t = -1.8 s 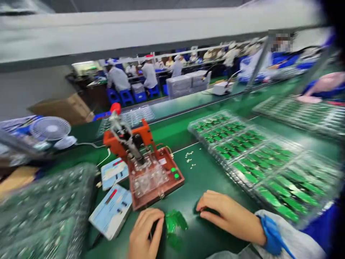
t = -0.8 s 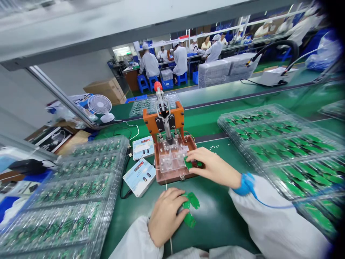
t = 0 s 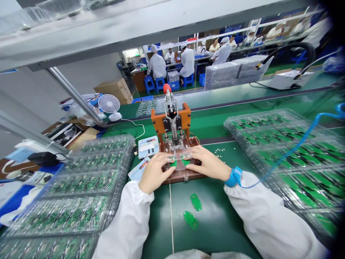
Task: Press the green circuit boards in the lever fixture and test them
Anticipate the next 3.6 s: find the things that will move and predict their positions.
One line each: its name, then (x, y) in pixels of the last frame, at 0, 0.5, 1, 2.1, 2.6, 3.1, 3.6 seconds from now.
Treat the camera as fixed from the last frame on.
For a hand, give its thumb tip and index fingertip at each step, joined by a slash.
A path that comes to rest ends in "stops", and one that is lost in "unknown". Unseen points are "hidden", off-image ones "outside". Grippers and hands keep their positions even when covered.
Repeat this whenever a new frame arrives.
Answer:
red-handled fixture lever: (168, 89) (168, 89) (168, 89) (173, 132) stops
left hand: (174, 166)/(174, 163) (171, 167)/(173, 164) (198, 201)/(201, 194) (199, 199)/(201, 195) (186, 192)/(189, 196) (152, 175)/(152, 150) (152, 176)/(152, 150)
right hand: (186, 166)/(185, 161) (187, 163)/(184, 160) (197, 117)/(192, 114) (180, 152)/(167, 145) (177, 156)/(170, 141) stops

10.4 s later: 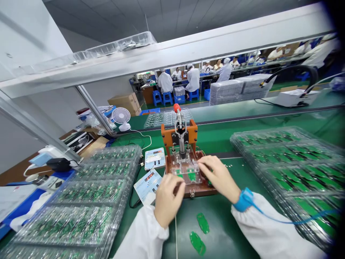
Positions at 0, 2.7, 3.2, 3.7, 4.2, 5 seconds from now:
green oval circuit board: (203, 223) (203, 223) (204, 223) (199, 194) (193, 176) (193, 176)
green oval circuit board: (197, 243) (197, 243) (200, 247) (199, 249) (190, 217) (180, 178)
left hand: (182, 184)/(184, 185) (194, 213)/(195, 213) (195, 249)/(203, 242) (191, 250)/(199, 248) (181, 210)/(185, 208) (177, 174)/(179, 170)
right hand: (200, 163)/(198, 166) (263, 230)/(257, 228) (207, 236)/(200, 221) (201, 199)/(199, 193) (193, 180)/(191, 176) (194, 180)/(191, 178)

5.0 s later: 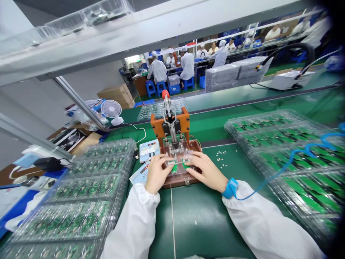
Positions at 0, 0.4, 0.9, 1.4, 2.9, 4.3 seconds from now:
red-handled fixture lever: (165, 95) (165, 95) (159, 85) (169, 136) (172, 136) (173, 136)
left hand: (171, 165)/(174, 160) (169, 175)/(172, 178) (198, 199)/(202, 194) (198, 198)/(202, 195) (153, 184)/(155, 154) (150, 187)/(151, 156)
right hand: (188, 169)/(185, 167) (203, 122)/(202, 118) (156, 68)/(148, 75) (180, 152)/(162, 146) (175, 160)/(168, 148) (175, 160)/(168, 149)

